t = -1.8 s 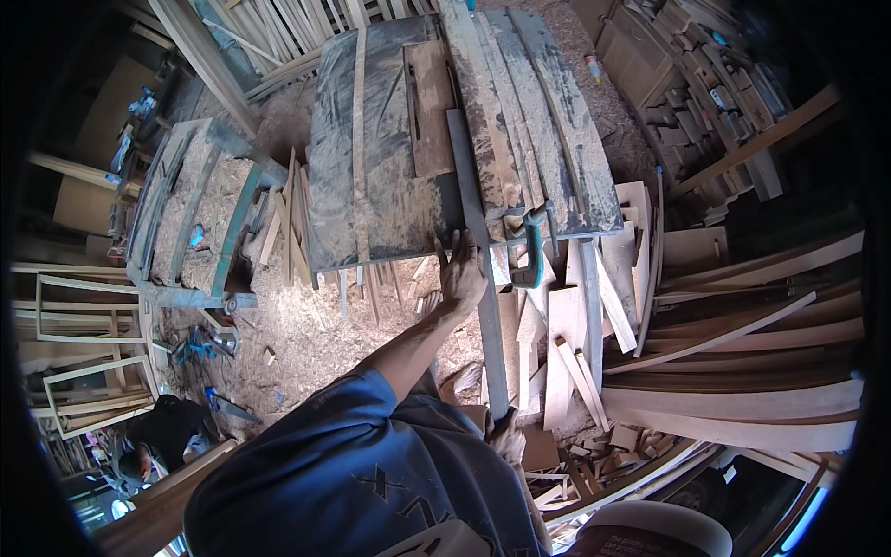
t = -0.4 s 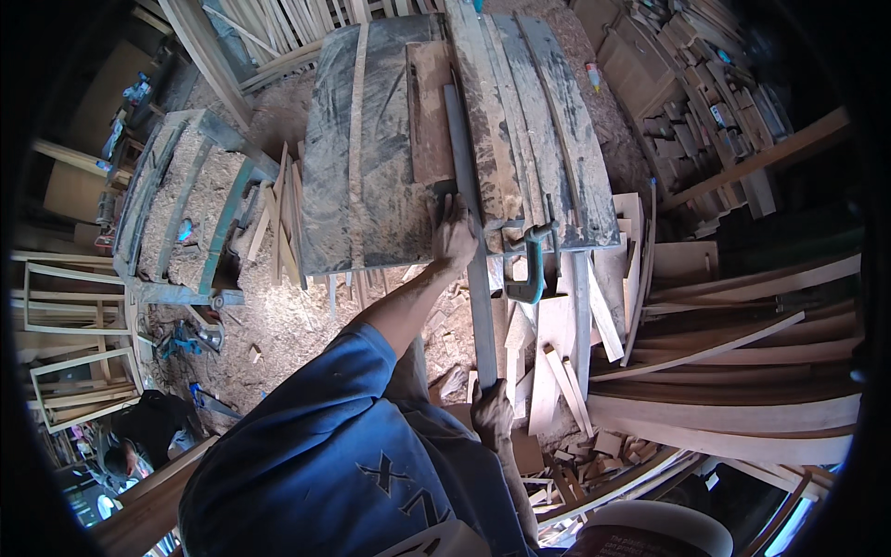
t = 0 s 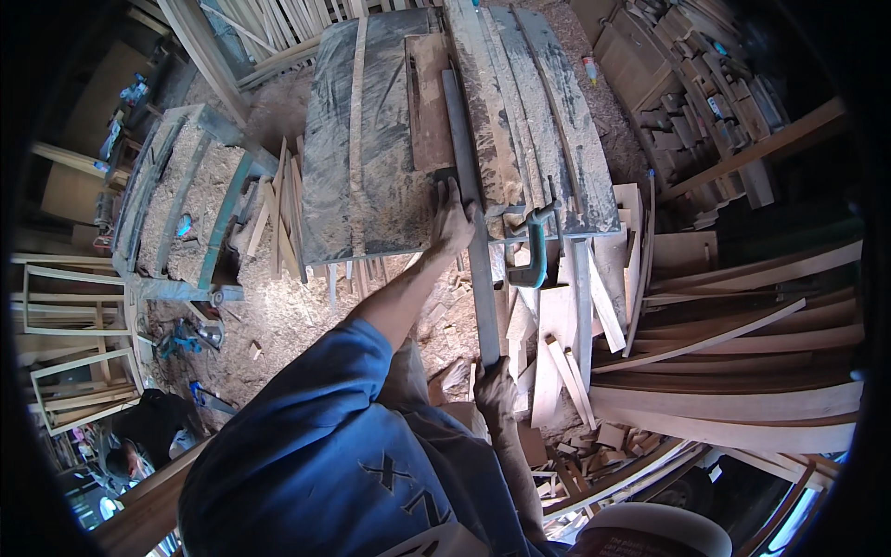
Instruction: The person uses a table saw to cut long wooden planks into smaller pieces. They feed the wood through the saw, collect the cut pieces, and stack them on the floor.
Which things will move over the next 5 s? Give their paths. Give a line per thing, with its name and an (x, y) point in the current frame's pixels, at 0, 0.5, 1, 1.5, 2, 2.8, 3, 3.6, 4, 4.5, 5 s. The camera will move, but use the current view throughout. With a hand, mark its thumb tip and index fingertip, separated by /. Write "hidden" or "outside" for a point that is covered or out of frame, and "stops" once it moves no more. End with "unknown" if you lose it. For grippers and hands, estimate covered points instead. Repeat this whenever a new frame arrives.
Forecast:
long wooden plank with a dark face: (472, 205) (469, 195) (467, 173) (466, 157) (465, 147) (461, 131) (461, 131) (460, 128) (458, 121) (456, 112) (456, 108)
left hand: (467, 201)/(449, 179) (478, 256)/(461, 227) (474, 225)/(457, 200) (472, 197)/(452, 173) (449, 284)/(466, 245) (472, 283)/(472, 229) (474, 286)/(470, 227) (475, 281)/(470, 214) (472, 266)/(468, 201) (470, 248)/(466, 187) (473, 249)/(466, 184)
right hand: (477, 360)/(497, 366) (477, 353)/(495, 356) (477, 324)/(495, 328) (471, 297)/(489, 304) (471, 277)/(489, 281) (473, 250)/(487, 250) (476, 260)/(489, 255) (483, 264)/(475, 272) (483, 250)/(480, 250) (480, 238)/(472, 251) (481, 233)/(474, 251)

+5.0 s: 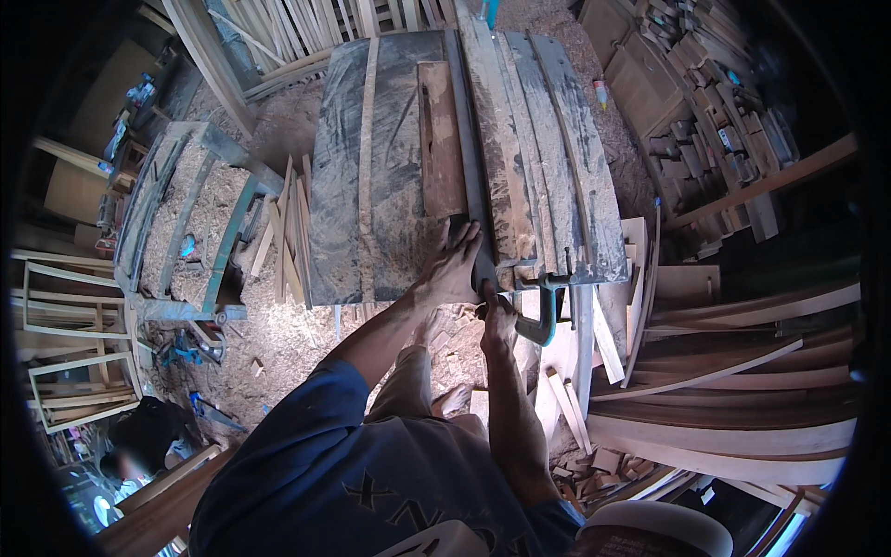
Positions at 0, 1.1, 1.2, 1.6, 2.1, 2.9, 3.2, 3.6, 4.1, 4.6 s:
long wooden plank with a dark face: (471, 150) (423, 274) (424, 338) (497, 445) (478, 261) (484, 335) (486, 318) (486, 297) (484, 282) (484, 259)
left hand: (481, 297)/(478, 231) (385, 265)/(353, 205) (386, 266)/(353, 223) (442, 352)/(452, 345) (517, 391)/(515, 363) (495, 354)/(471, 329) (497, 334)/(486, 308) (494, 315)/(486, 288) (483, 293)/(482, 267) (477, 267)/(475, 244)
right hand: (490, 282)/(482, 297) (516, 437)/(498, 428) (560, 508)/(536, 492) outside/(625, 555) (496, 457)/(513, 439) (491, 482)/(492, 487) (496, 468)/(492, 475) (498, 453)/(492, 460) (497, 435)/(491, 447) (497, 412)/(489, 423)

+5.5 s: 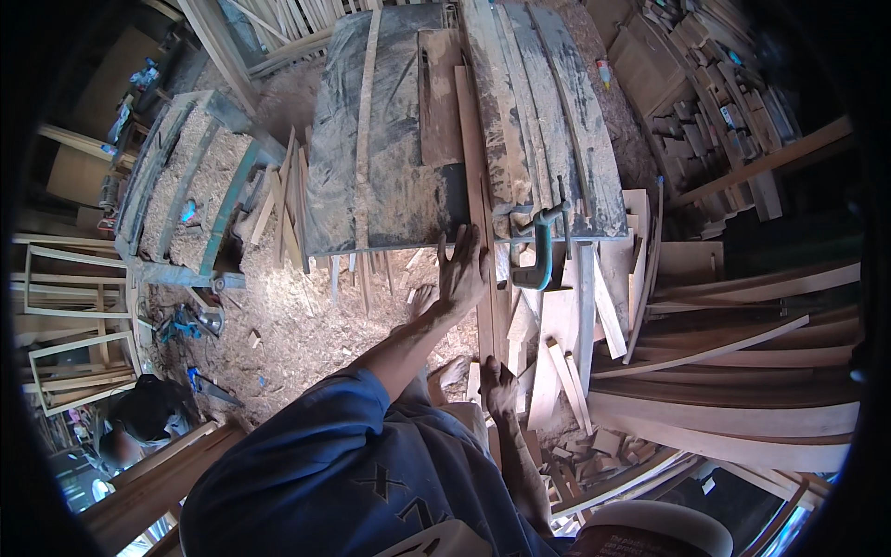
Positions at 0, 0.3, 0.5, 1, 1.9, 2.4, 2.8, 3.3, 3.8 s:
long wooden plank with a dark face: (479, 202) (479, 194) (477, 187) (475, 168) (473, 150) (477, 141) (478, 138) (480, 136) (482, 125)
left hand: (487, 254)/(475, 229) (486, 240)/(473, 216) (485, 232)/(472, 208) (482, 206)/(470, 180) (486, 219)/(473, 189) (481, 207)/(470, 175) (481, 200)/(470, 169) (483, 228)/(458, 212) (460, 200)/(466, 213)
right hand: (493, 357)/(484, 372) (492, 344)/(483, 363) (492, 335)/(483, 353) (487, 310)/(484, 328) (490, 284)/(480, 308) (488, 265)/(484, 287) (487, 260)/(486, 275) (492, 242)/(484, 269) (499, 263)/(493, 289)

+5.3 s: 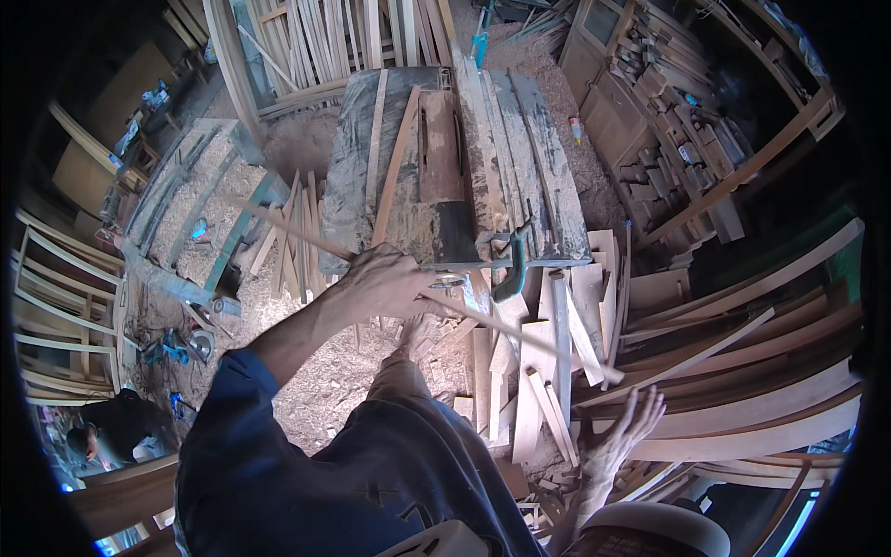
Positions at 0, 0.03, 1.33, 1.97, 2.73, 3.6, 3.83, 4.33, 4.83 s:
long wooden plank with a dark face: (415, 290) (410, 293) (472, 292) (472, 273) (470, 243) (470, 226) (470, 216) (468, 199) (467, 183)
left hand: (439, 311)/(421, 285) (433, 320)/(416, 294) (480, 326)/(470, 296) (476, 289)/(469, 264) (475, 261)/(467, 238) (468, 285)/(469, 254) (468, 268)/(468, 237) (468, 249)/(468, 228) (464, 279)/(470, 250)
right hand: (578, 408)/(630, 387) (574, 412)/(626, 385) (478, 452)/(480, 459) (484, 414)/(477, 418) (482, 385)/(478, 395) (480, 349)/(478, 357) (479, 329)/(476, 340) (477, 308)/(475, 315) (468, 286)/(469, 283)

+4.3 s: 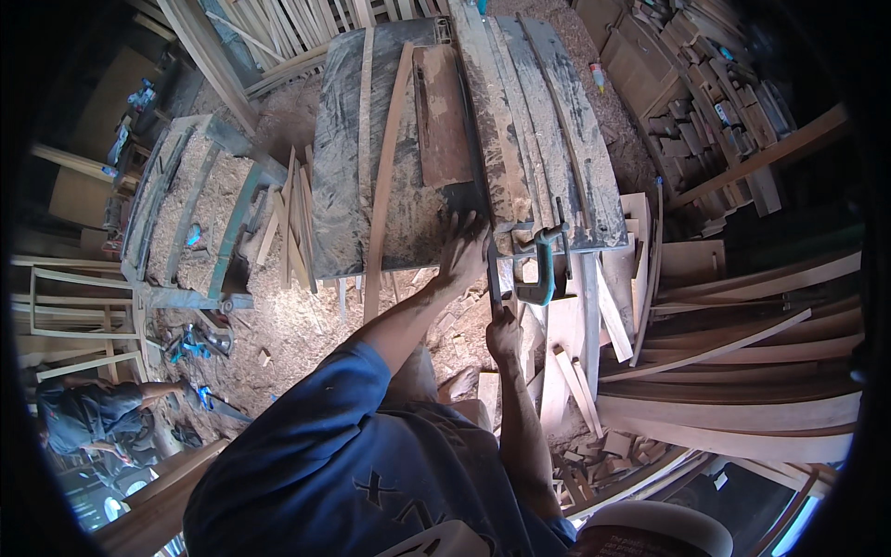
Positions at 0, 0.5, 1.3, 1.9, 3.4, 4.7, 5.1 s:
long wooden plank with a dark face: (482, 181) (480, 161) (479, 157) (477, 145) (475, 115) (439, 226) (488, 305)
left hand: (485, 242)/(484, 216) (482, 278)/(488, 244) (491, 259)/(485, 229) (484, 233)/(483, 207) (432, 302)/(447, 286) (445, 247)/(458, 242) (493, 312)/(496, 308)
right hand: (499, 308)/(496, 314) (488, 282)/(488, 276) (492, 313)/(499, 278) (490, 281)/(493, 253) (503, 224)/(503, 205) (495, 411)/(501, 399) (504, 463)/(504, 467)

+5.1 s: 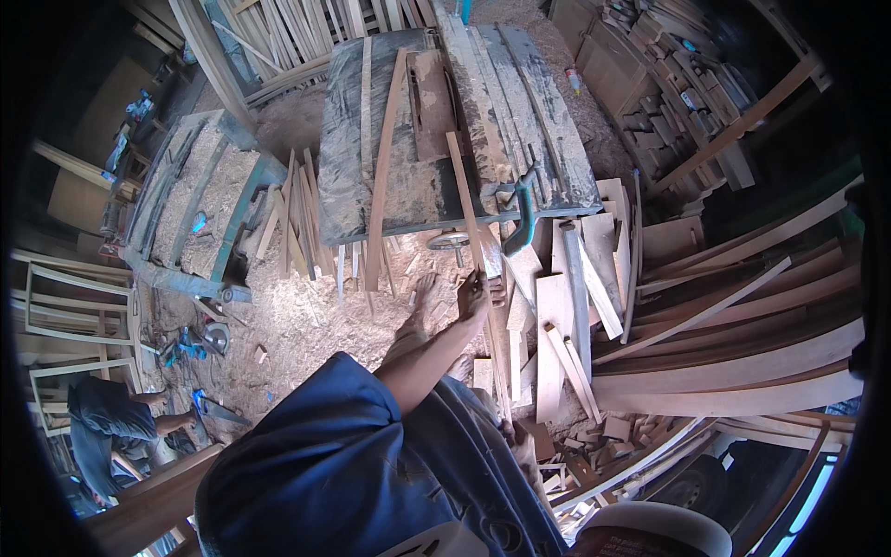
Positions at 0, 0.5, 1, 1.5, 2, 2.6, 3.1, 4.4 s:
long wooden plank with a dark face: (479, 265) (481, 256) (481, 239) (478, 220) (475, 204) (473, 192) (470, 174) (463, 145)
left hand: (483, 270)/(487, 269) (494, 291)/(479, 262) (493, 268)/(479, 241) (490, 247)/(477, 220) (489, 230)/(474, 205) (488, 256)/(478, 227) (483, 229)/(474, 199) (453, 259)/(460, 233)
right hand: (505, 422)/(505, 431) (506, 408)/(499, 420) (506, 388)/(500, 405) (503, 366)/(499, 385) (502, 348)/(497, 371) (498, 331)/(494, 348) (494, 304)/(492, 325) (482, 254)/(480, 261)

